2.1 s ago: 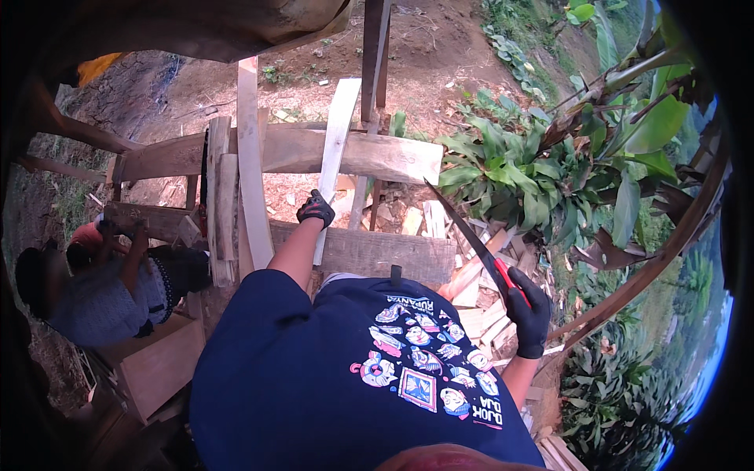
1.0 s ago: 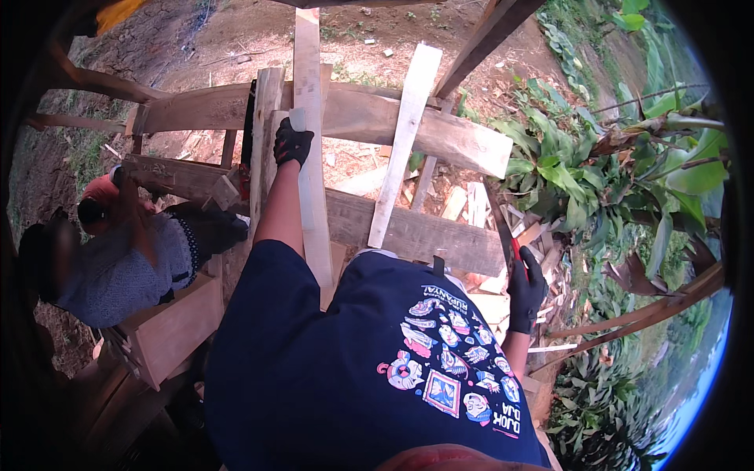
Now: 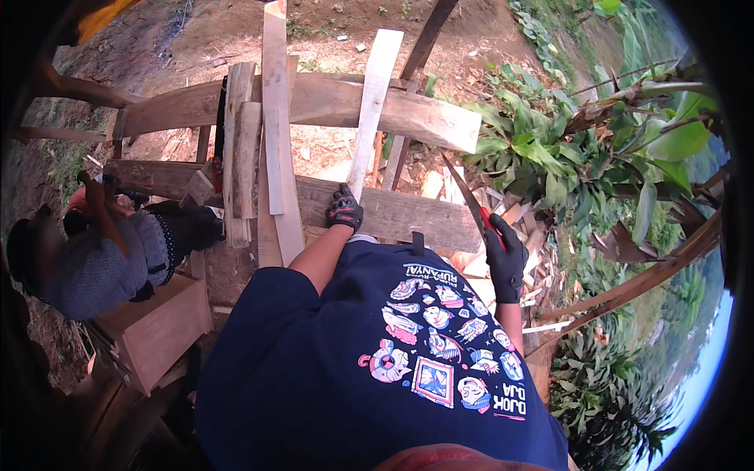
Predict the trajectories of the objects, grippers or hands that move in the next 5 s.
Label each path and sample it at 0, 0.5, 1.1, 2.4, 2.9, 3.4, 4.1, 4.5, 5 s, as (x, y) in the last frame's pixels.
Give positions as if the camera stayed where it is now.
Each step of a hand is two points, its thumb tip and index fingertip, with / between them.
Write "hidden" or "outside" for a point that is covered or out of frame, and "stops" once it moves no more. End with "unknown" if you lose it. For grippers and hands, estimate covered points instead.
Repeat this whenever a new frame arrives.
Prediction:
hand saw with red handle: (476, 210) (482, 217) (462, 212) (445, 207) (440, 208) (438, 204) (424, 158) (366, 156) (350, 144)
white wooden plank: (368, 127) (349, 135) (348, 135) (347, 133) (334, 144) (330, 159) (341, 161) (350, 160) (347, 162)
left hand: (361, 207)/(341, 185) (337, 190)/(345, 185) (342, 197)/(346, 186) (356, 161)/(348, 165) (333, 191)/(315, 185) (333, 214)/(311, 206) (350, 166)/(334, 166) (360, 171)/(341, 170) (359, 169)/(337, 162)
right hand: (490, 232)/(494, 221) (492, 237)/(494, 225) (474, 235)/(480, 219) (458, 232)/(462, 218) (458, 233)/(461, 217) (460, 236)/(467, 211) (466, 222)/(462, 196) (402, 180)/(402, 175) (385, 166)/(385, 163)

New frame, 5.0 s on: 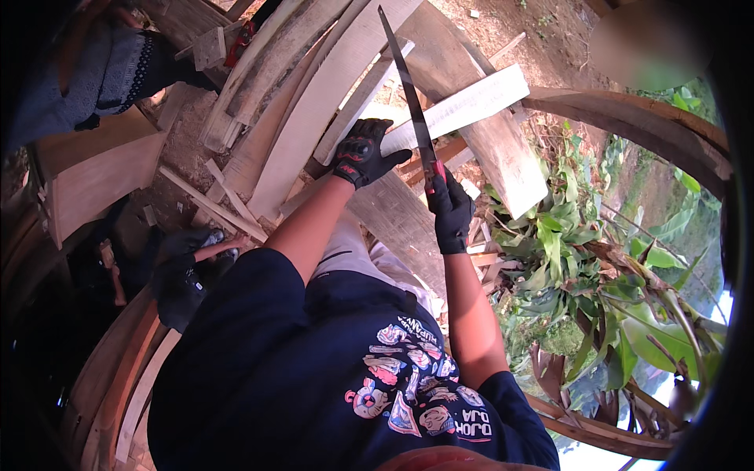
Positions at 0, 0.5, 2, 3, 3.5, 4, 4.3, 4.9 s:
hand saw with red handle: (418, 120) (468, 174) (440, 198) (419, 162) (409, 149) (434, 190) (449, 207) (426, 165)
white wooden plank: (401, 138) (405, 135) (405, 135) (416, 146) stops
long wooden board: (320, 92) (338, 71) (325, 56) stops
left hand: (404, 151)/(385, 122) (350, 111)/(331, 81) (347, 103)/(326, 79) (388, 146)/(385, 148) (391, 143)/(378, 152) (391, 137)/(377, 145) (393, 136)/(378, 146) (390, 142)/(384, 145)
right hand: (439, 178)/(437, 168) (472, 233)/(467, 230) (453, 250)/(454, 239) (436, 191)/(439, 179) (435, 194)/(440, 183) (457, 226)/(459, 214) (477, 264)/(477, 251) (445, 199)/(444, 188)

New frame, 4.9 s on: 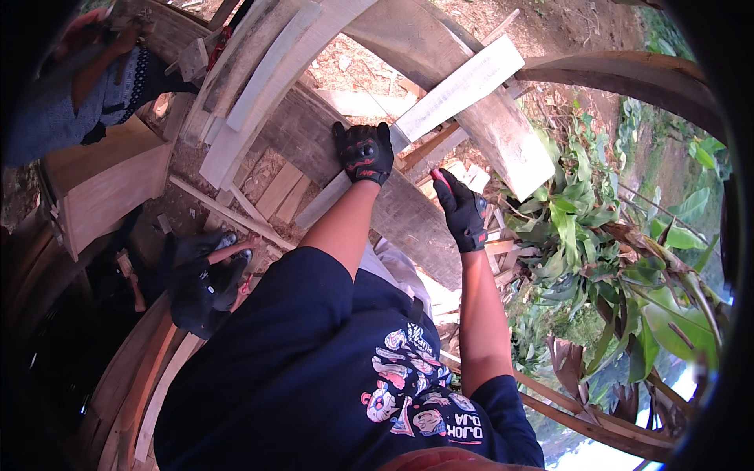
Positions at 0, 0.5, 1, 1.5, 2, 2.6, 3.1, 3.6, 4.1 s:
hand saw with red handle: (415, 150) (406, 142) (464, 228) (461, 247) (439, 227) (409, 174) (419, 181) (414, 177) (406, 190)
left hand: (379, 130)/(375, 134) (377, 133)/(374, 137) (382, 125)/(368, 138) (377, 122)/(366, 123) stops
right hand: (438, 183)/(438, 172) (435, 183)/(442, 174) (486, 275)/(495, 257) (465, 328)/(494, 290) (462, 311)/(480, 275) (437, 238)/(447, 205) (457, 250)/(464, 220) (453, 245)/(459, 213) (431, 257)/(439, 224)

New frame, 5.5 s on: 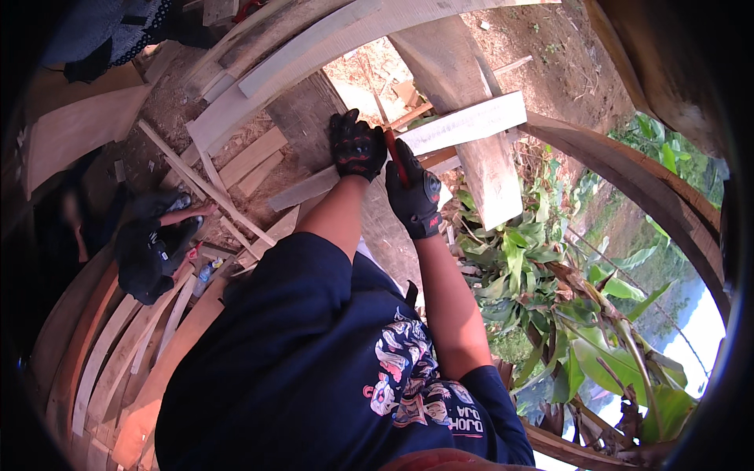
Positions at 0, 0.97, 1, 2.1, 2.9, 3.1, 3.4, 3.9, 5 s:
hand saw with red handle: (382, 115) (385, 114) (387, 114) (426, 213) (430, 223) (393, 140) (396, 140) (387, 120) (402, 157)
white wooden plank: (418, 140) (427, 133) (427, 132) (398, 144) (402, 145) (404, 142) (404, 142) (424, 135) (404, 143)
right hand: (394, 170)/(402, 147) (394, 145)/(401, 127) (399, 154)/(406, 135) (441, 274)/(450, 248) (444, 283)/(453, 257) (407, 191)/(414, 167) (406, 189)/(415, 168) (394, 159)/(402, 138) (413, 212)/(422, 188)

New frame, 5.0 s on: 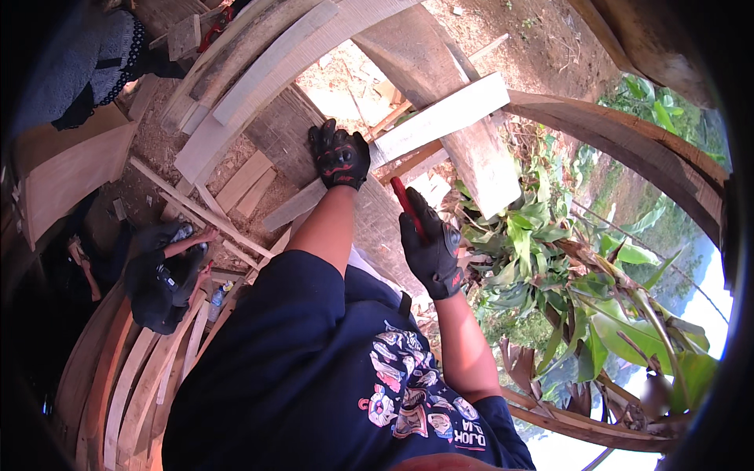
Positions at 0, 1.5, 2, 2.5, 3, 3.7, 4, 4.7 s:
hand saw with red handle: (384, 162) (404, 197) (361, 120) (422, 212) (369, 131) (393, 204) (462, 303) (464, 311)
white wooden plank: (383, 148) (382, 150) (395, 140) (403, 145) (407, 141) (455, 119) stops
short pale wooden slat: hidden hidden hidden hidden hidden (348, 154) (317, 183) (354, 147)
left hand: (358, 136)/(347, 139) (357, 134)/(344, 138) (355, 139)/(343, 139) (347, 130)/(330, 132) (353, 139)/(336, 140) (348, 134)/(332, 133) (345, 164)/(332, 148) (377, 155)/(364, 121)
right hand: (403, 217)/(409, 190) (427, 259)/(432, 230) (376, 176)/(383, 149) (421, 269)/(434, 239) (372, 172)/(377, 155) (399, 275)/(413, 245) (453, 340)/(471, 323) (451, 341)/(460, 336)

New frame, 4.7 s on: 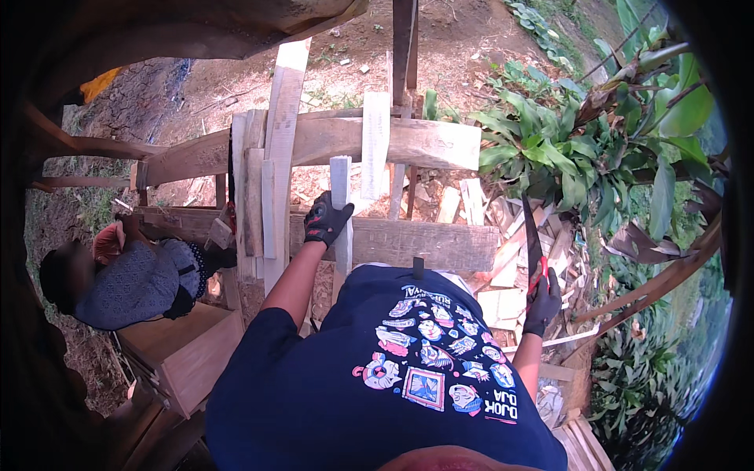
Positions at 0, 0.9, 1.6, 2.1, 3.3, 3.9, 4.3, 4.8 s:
hand saw with red handle: (534, 247) (485, 347) (489, 331) (488, 334) hidden hidden hidden hidden
white wooden plank: (376, 144) (373, 148) (378, 146) (376, 148) (360, 213) (357, 237) stops
short pale wooden slat: (342, 214) (362, 148) (368, 149) (369, 150) (357, 218) (358, 240) stops
left hand: (354, 207)/(336, 197) (373, 134)/(358, 129) (382, 133)/(364, 128) (383, 134)/(364, 128) (361, 234)/(354, 197) (371, 230)/(358, 221) (364, 224)/(358, 220) (363, 223)/(357, 220)
right hand: (545, 279)/(552, 270) (485, 364)/(492, 360) (489, 352)/(493, 351) (490, 352)/(493, 349) (503, 320)/(505, 330) (508, 277)/(512, 284) (509, 263)/(513, 268) (511, 256)/(515, 257)

